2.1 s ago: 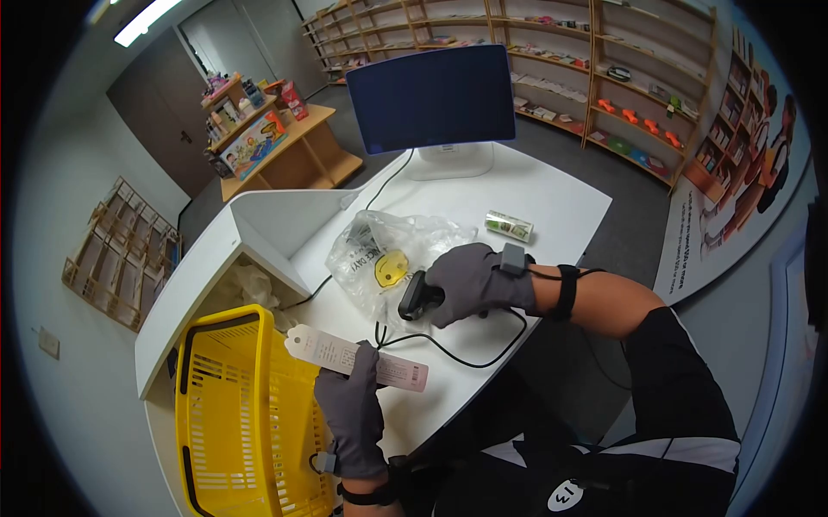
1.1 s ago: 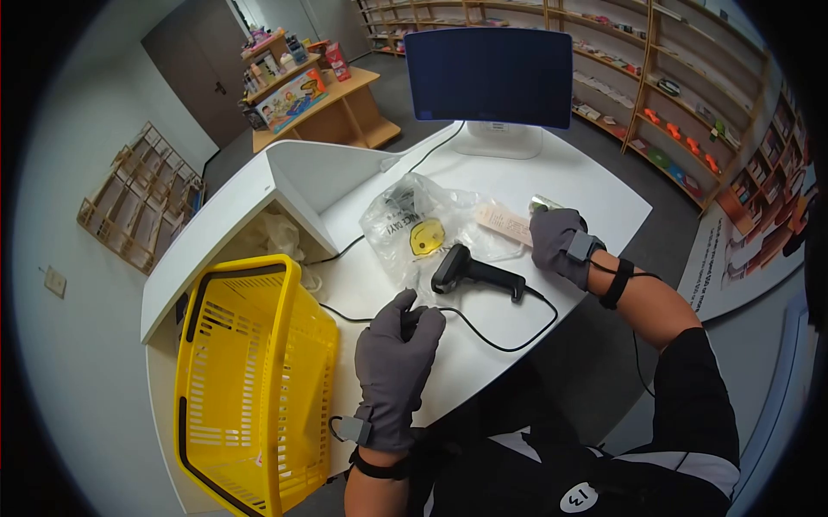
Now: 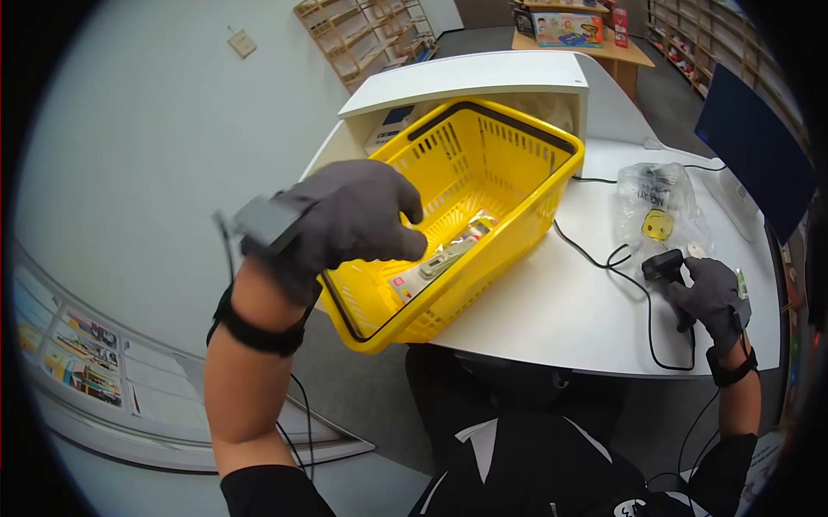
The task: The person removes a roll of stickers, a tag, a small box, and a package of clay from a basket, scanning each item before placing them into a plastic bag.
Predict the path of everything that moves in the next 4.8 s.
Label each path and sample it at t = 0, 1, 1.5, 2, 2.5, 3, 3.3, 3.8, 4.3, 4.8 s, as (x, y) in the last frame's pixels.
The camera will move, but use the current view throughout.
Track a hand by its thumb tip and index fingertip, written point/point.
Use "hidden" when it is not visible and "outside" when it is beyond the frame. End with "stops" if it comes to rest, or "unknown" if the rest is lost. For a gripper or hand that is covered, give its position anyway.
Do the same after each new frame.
black barcode scanner: (666, 270) (672, 264) (696, 254) (696, 254) (696, 254) (696, 254) (696, 254) (696, 254) (680, 266) (710, 250)
white carded blister pack: (442, 260) (434, 201) (574, 291) (646, 268) (620, 243) (635, 254) (635, 250) (620, 243) (614, 231) (608, 220)
left hand: (412, 244)/(399, 218) (407, 228)/(410, 199) (524, 322)/(525, 283) (623, 280)/(621, 238) (633, 241)/(629, 240) (646, 243)/(644, 242) (651, 246)/(646, 242) (634, 259)/(626, 256) (625, 249)/(619, 243) (620, 237)/(614, 231)
right hand: (677, 290)/(689, 266) (668, 289)/(679, 265) (634, 294)/(620, 230) (661, 288)/(664, 257) (645, 291)/(654, 267) (664, 283)/(667, 272) (648, 285)/(650, 300) (685, 273)/(694, 258) (664, 293)/(677, 290) (680, 288)/(687, 284)

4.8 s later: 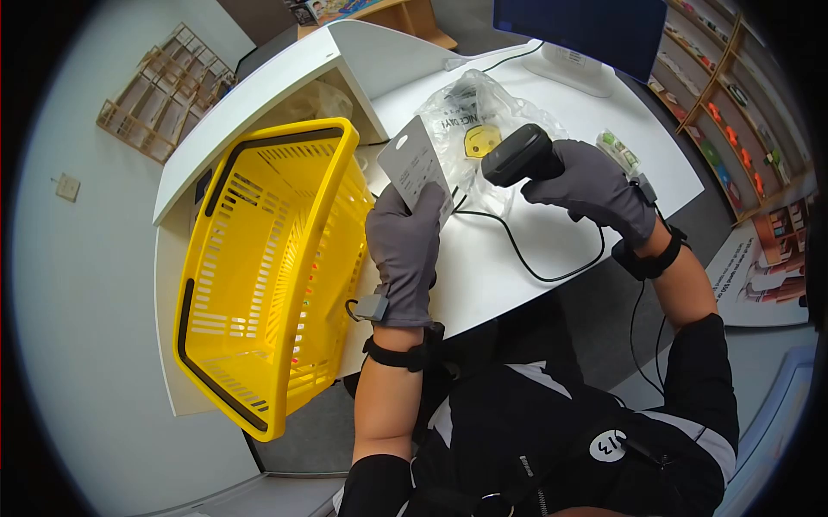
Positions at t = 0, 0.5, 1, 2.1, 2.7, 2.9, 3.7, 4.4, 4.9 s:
black barcode scanner: (524, 156) (531, 166) (526, 175) (519, 172) (524, 171) (526, 171) (535, 177) (526, 183) (528, 186)
white carded blister pack: (418, 173) (414, 160) (414, 157) (416, 161) (414, 162) (406, 162) (394, 164) (406, 168) (397, 169)
left hand: (434, 186)/(430, 181) (432, 177)/(427, 166) (433, 178)/(423, 159) (431, 179)/(417, 157) (431, 183)/(418, 160) (425, 182)/(414, 163) (416, 179)/(409, 169) (426, 178)/(421, 171) (414, 177)/(409, 173)
right hand: (534, 195)/(543, 184) (539, 208)/(525, 183) (536, 216)/(522, 192) (527, 209)/(520, 189) (534, 211)/(528, 194) (535, 211)/(530, 194) (541, 217)/(535, 196) (531, 223)/(523, 199) (533, 227)/(526, 204)

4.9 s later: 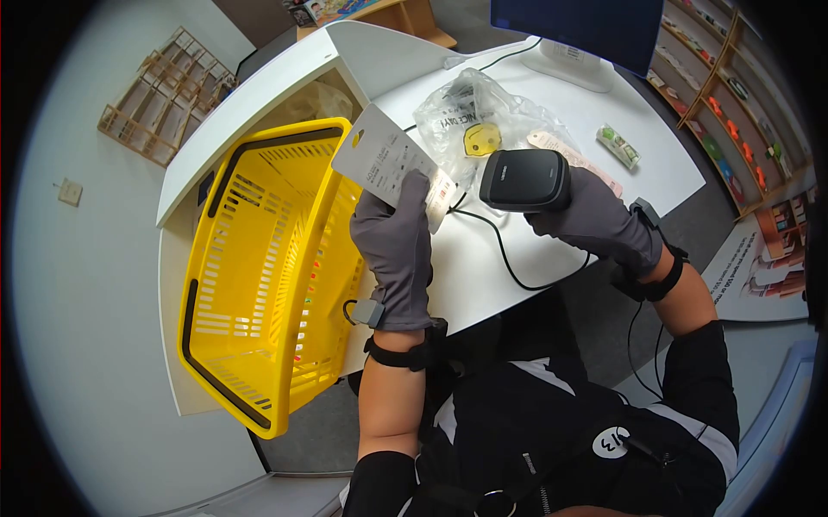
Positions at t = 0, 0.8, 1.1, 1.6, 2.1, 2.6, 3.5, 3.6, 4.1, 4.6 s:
black barcode scanner: (525, 181) (504, 197) (495, 198) (515, 192) (515, 192) (515, 192) (460, 212) (461, 211) (457, 212) (463, 209)
white carded blister pack: (396, 167) (434, 176) (450, 188) (457, 203) (528, 157) (573, 152) (573, 161) stops
left hand: (414, 174)/(409, 171) (449, 197)/(436, 172) (463, 213)/(455, 191) (467, 207)/(464, 201) (506, 211)/(493, 185) (458, 251)/(445, 217) (206, 290)/(195, 275) (257, 291)/(238, 271) (320, 300)/(306, 253) (302, 314)/(280, 286)
right hand: (533, 222)/(525, 199) (528, 195)/(522, 181) (515, 200)/(511, 178) (513, 210)/(512, 183) (543, 150)/(547, 158) (586, 147)/(596, 146) (505, 215)/(489, 197) stops

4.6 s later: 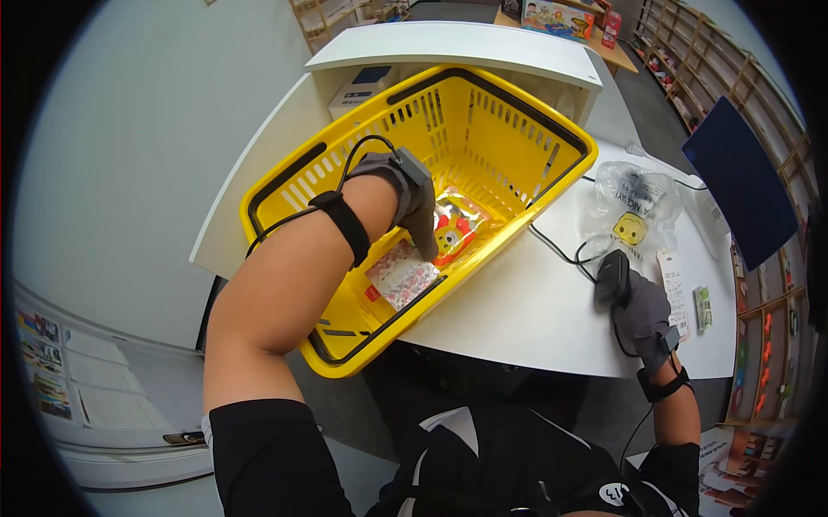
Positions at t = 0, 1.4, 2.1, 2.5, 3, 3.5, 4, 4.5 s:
black barcode scanner: (615, 280) (623, 280) (619, 279) (616, 280) (633, 291) stops
small patterned box: (402, 274) (385, 271) (469, 166) (509, 384) (612, 375) (613, 306) (584, 309) (576, 305)
left hand: (424, 263)/(408, 219) (413, 267)/(408, 242) (464, 204)/(489, 141) (481, 392)/(595, 308) (601, 396)/(635, 307) (595, 349)/(583, 266) (605, 345)/(586, 266) (560, 285)/(580, 276)
right hand: (617, 301)/(617, 281) (625, 298)/(627, 286) (623, 298)/(625, 290) (621, 304)/(627, 292) (610, 401)/(615, 317) (611, 340)/(597, 300) (595, 345)/(577, 322) (607, 347)/(597, 332)

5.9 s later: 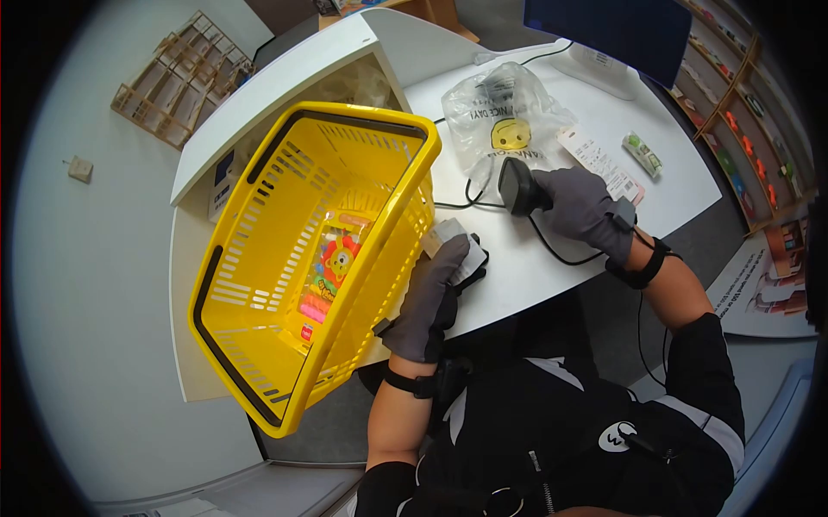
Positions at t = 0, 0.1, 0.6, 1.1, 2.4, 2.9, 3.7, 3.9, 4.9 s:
black barcode scanner: (524, 189) (532, 185) (539, 193) (531, 213) (496, 227) (499, 231) (516, 232) (522, 232) (498, 232)
small patterned box: (454, 248) (454, 243) (456, 237) (458, 241) (457, 250) (481, 259) (519, 229) (563, 175) (575, 174)
left hand: (456, 239)/(462, 233) (464, 235)/(463, 229) (469, 231)/(465, 223) (475, 251)/(467, 228) (494, 274)/(448, 221) (509, 279)/(471, 211) (527, 262)/(478, 198) (501, 284)/(465, 248) (477, 277)/(454, 300)
right hand: (543, 209)/(538, 189) (551, 214)/(545, 191) (552, 231)/(546, 213) (544, 252)/(534, 239) (521, 232)/(513, 199) (522, 246)/(510, 206) (525, 237)/(523, 178) (569, 184)/(570, 134) (535, 253)/(514, 221)

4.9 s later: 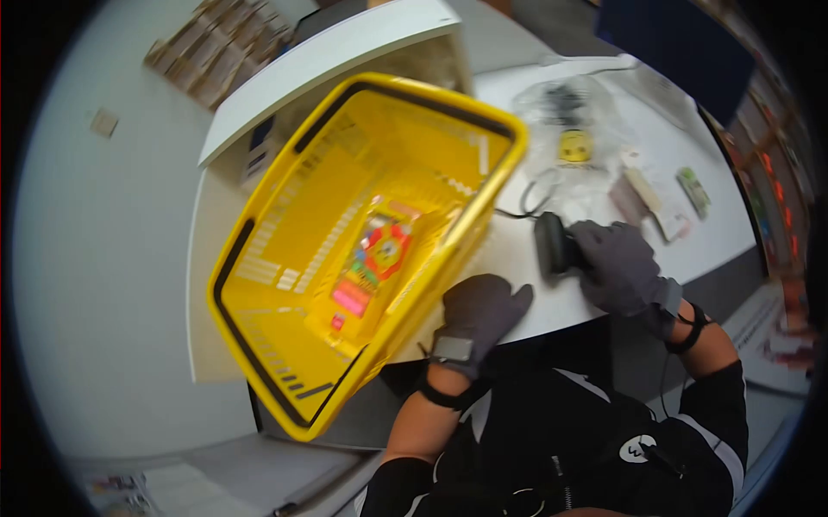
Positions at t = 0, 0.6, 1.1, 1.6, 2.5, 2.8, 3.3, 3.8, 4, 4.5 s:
left hand: (528, 288)/(498, 307) (529, 280)/(504, 287) (528, 287)/(504, 298) (499, 422)/(461, 412) (470, 196)/(470, 178) (511, 208)/(513, 191) (515, 225)/(519, 207) (505, 235)/(510, 216) (501, 235)/(507, 215) (495, 234)/(502, 213)
right hand: (589, 273)/(574, 238) (571, 255)/(552, 226) (580, 264)/(563, 208) (582, 260)/(567, 214) (573, 257)/(564, 223) (570, 256)/(562, 221) (568, 253)/(561, 220) (564, 249)/(557, 219) (566, 252)/(560, 222) (567, 252)/(563, 226)

